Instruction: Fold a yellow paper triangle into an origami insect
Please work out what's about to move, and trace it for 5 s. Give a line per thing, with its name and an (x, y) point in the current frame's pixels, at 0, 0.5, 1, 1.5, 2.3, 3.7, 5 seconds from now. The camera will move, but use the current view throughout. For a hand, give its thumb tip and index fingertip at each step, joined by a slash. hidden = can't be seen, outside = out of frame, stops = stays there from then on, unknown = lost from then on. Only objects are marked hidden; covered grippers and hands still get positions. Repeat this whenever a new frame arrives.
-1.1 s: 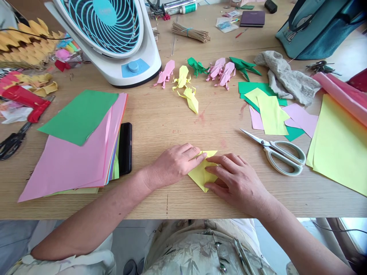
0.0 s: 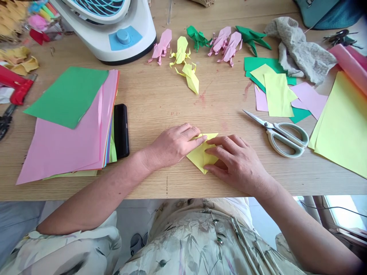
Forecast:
left hand: (196, 142)/(206, 138) (196, 144)/(205, 137) (197, 146)/(204, 136) (205, 151)/(205, 138) (207, 155)/(206, 138) (207, 156)/(205, 137) (207, 159)/(210, 139)
right hand: (206, 165)/(207, 154) (205, 165)/(206, 155) (205, 166)/(206, 155) (204, 165)/(211, 155) (224, 150)/(215, 152) (244, 160)/(226, 161) (235, 175)/(225, 175)

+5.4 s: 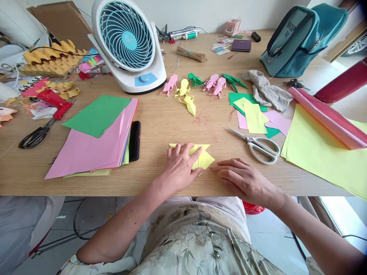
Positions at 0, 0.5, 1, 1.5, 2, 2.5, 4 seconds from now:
folded yellow origami paper: (201, 157) (199, 159) (199, 160) (198, 161) (196, 162) (198, 166) (201, 157)
left hand: (202, 168)/(203, 149) (200, 166)/(197, 138) (199, 168)/(198, 141) (197, 162)/(197, 137) (192, 157)/(186, 146) (190, 153)/(186, 150) (188, 152)/(199, 150)
right hand: (225, 180)/(217, 179) (207, 142)/(202, 142) (206, 146)/(203, 146) (198, 156)/(201, 148) (200, 160)/(203, 153) (200, 161)/(201, 151) (199, 171)/(196, 153)

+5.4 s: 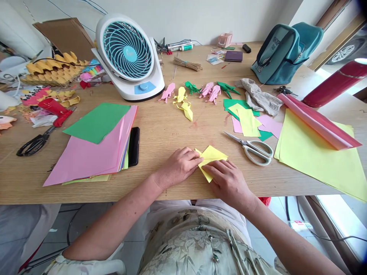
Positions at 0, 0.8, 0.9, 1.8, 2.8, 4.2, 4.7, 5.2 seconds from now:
left hand: (199, 165)/(204, 162) (201, 162)/(202, 164) (201, 162)/(202, 164) (197, 162)/(206, 161) (189, 164)/(204, 164) (185, 160)/(203, 153) (188, 164)/(203, 162) (189, 164)/(203, 163)
right hand: (211, 175)/(204, 172) (215, 158)/(215, 147) (209, 164)/(210, 152) (219, 158)/(219, 161) (219, 157)/(219, 155) (211, 172)/(207, 163) (212, 172)/(206, 161) (213, 174)/(210, 162)

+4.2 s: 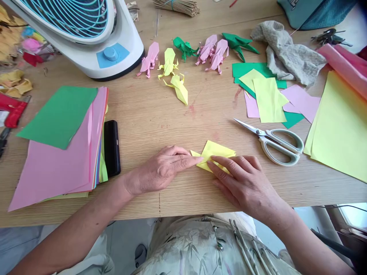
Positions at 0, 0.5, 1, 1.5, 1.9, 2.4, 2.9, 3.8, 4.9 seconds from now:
left hand: (180, 166)/(204, 157) (184, 171)/(205, 167) (185, 171)/(205, 168) (186, 171)/(207, 168) (208, 173)/(222, 159) (221, 202)/(227, 157) (219, 196)/(227, 157) (221, 197)/(227, 157) (198, 176)/(211, 153)
right hand: (216, 179)/(210, 167) (217, 178)/(208, 165) (219, 183)/(214, 166) (220, 181)/(214, 166) (220, 181)/(215, 170) (236, 174)/(231, 161) (234, 173)/(231, 157) (230, 171)/(229, 148) (235, 168)/(230, 149)

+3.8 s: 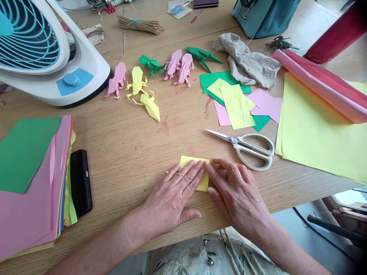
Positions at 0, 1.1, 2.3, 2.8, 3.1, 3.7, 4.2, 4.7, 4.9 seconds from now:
left hand: (204, 216)/(205, 172) (175, 200)/(185, 173) (177, 212)/(188, 194) (181, 224)/(187, 189) (188, 227)/(188, 186) (199, 232)/(195, 186) (203, 240)/(204, 189) (204, 248)/(197, 186) (201, 250)/(193, 186)
right hand: (209, 187)/(205, 163) (213, 183)/(207, 163) stops

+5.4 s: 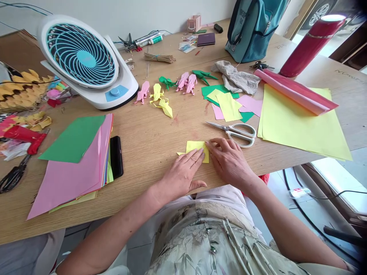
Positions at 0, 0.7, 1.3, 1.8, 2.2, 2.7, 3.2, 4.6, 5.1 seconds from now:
folded yellow origami paper: (197, 151) (198, 155) (194, 161) (190, 160) (198, 160) (192, 156) (190, 161) (180, 141) (187, 142)
left hand: (210, 188)/(205, 155) (206, 193)/(209, 163) (211, 151)/(210, 134) (214, 151)/(216, 132) (216, 145)/(218, 128) (166, 115)/(176, 114) (180, 122)/(181, 119) (187, 133)/(180, 128) (195, 141)/(192, 136)
right hand: (212, 154)/(204, 144) (218, 151)/(211, 140) (222, 149)/(215, 140) (221, 152)/(214, 139) (229, 150)/(223, 139) (196, 169)/(192, 155) (200, 151)/(196, 150) (186, 127)/(190, 130) (188, 126)/(195, 131)

